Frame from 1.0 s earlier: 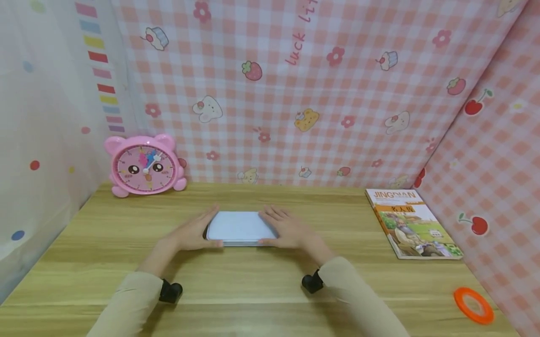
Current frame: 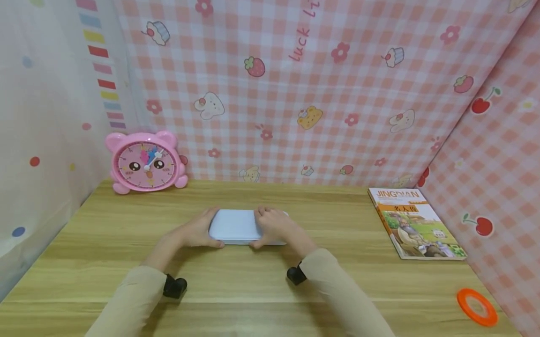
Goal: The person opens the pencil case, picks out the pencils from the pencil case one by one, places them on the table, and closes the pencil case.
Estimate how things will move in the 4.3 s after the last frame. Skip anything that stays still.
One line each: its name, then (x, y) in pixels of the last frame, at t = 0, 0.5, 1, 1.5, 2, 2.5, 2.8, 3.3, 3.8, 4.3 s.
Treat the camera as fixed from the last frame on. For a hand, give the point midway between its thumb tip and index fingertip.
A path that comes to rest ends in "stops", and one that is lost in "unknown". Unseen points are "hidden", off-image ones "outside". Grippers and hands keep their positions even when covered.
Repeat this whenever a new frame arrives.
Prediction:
right hand: (252, 224) (255, 231) (257, 235) (252, 228) (249, 227) (251, 227) (253, 229) (254, 228) (252, 225) (276, 220)

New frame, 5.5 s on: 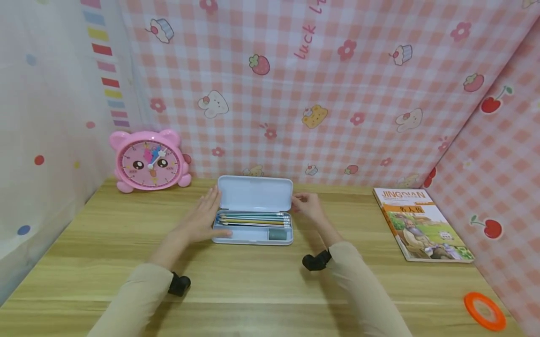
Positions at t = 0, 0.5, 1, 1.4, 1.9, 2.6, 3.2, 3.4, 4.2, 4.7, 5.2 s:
green striped pencil: hidden hidden hidden hidden (252, 213) (260, 213) (311, 204) (326, 206) (321, 203) stops
right hand: (289, 196) (288, 202) (286, 205) (279, 215) (281, 217) (292, 214) (334, 209) (348, 209) (342, 205) (337, 204) (322, 199)

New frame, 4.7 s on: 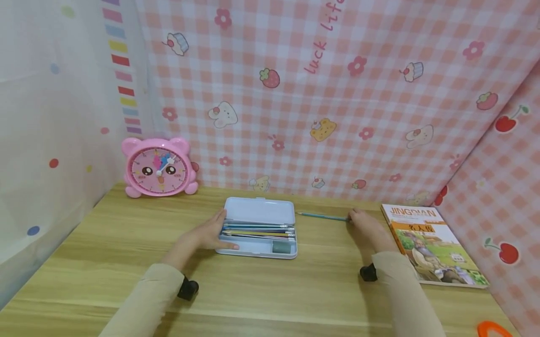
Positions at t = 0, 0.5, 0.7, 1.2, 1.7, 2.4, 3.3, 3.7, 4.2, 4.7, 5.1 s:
green striped pencil: hidden hidden hidden (257, 226) (257, 225) (260, 226) (311, 219) (326, 221) (326, 221) (327, 220) (331, 222)
right hand: (344, 219) (328, 213) (312, 215) (285, 224) (283, 226) (289, 223) (331, 222) (347, 222) (345, 222) stops

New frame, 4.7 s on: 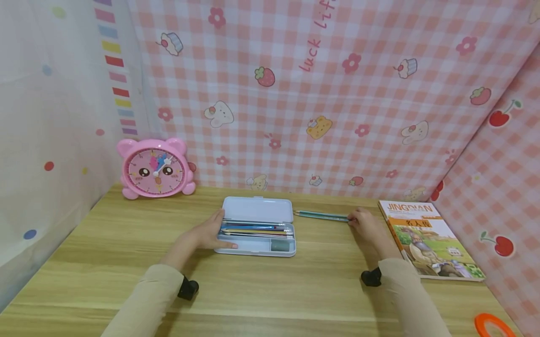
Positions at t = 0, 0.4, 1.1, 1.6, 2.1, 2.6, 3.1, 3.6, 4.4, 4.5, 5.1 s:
green striped pencil: hidden hidden (255, 223) (253, 224) (253, 222) (275, 217) (312, 217) (329, 223) (324, 221) (324, 221) (329, 221)
right hand: (344, 218) (341, 217) (289, 215) (275, 221) (276, 218) (296, 216) (330, 215) (348, 221) (343, 222) (342, 222) (338, 219)

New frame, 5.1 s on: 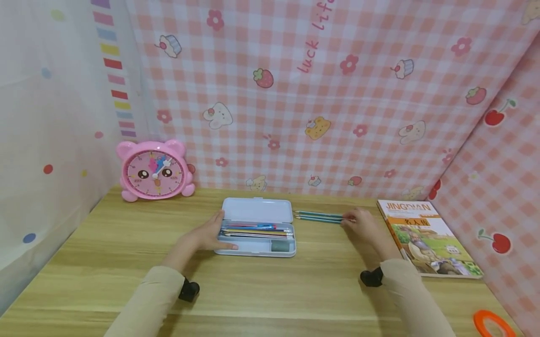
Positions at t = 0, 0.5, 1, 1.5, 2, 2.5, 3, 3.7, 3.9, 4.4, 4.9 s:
dark blue pencil: hidden hidden (254, 230) (254, 229) (261, 225) (287, 219) (319, 219) (327, 223) (327, 222) (328, 223) (332, 223)
right hand: (337, 218) (302, 219) (280, 227) (278, 229) (288, 223) (310, 220) (336, 219) (346, 224) (346, 223) (345, 223) (327, 218)

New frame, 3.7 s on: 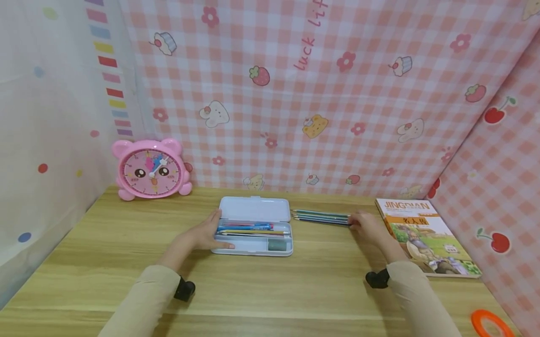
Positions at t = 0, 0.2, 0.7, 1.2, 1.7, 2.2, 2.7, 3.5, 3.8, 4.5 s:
yellow pencil: (253, 232) (253, 232) (253, 232) (253, 232) (253, 232) (253, 232) (251, 230) (263, 219) (279, 217) (317, 220)
right hand: (344, 223) (344, 222) (343, 222) (325, 217) (286, 221) (276, 228) (275, 229) (288, 219) (300, 215) (336, 220)

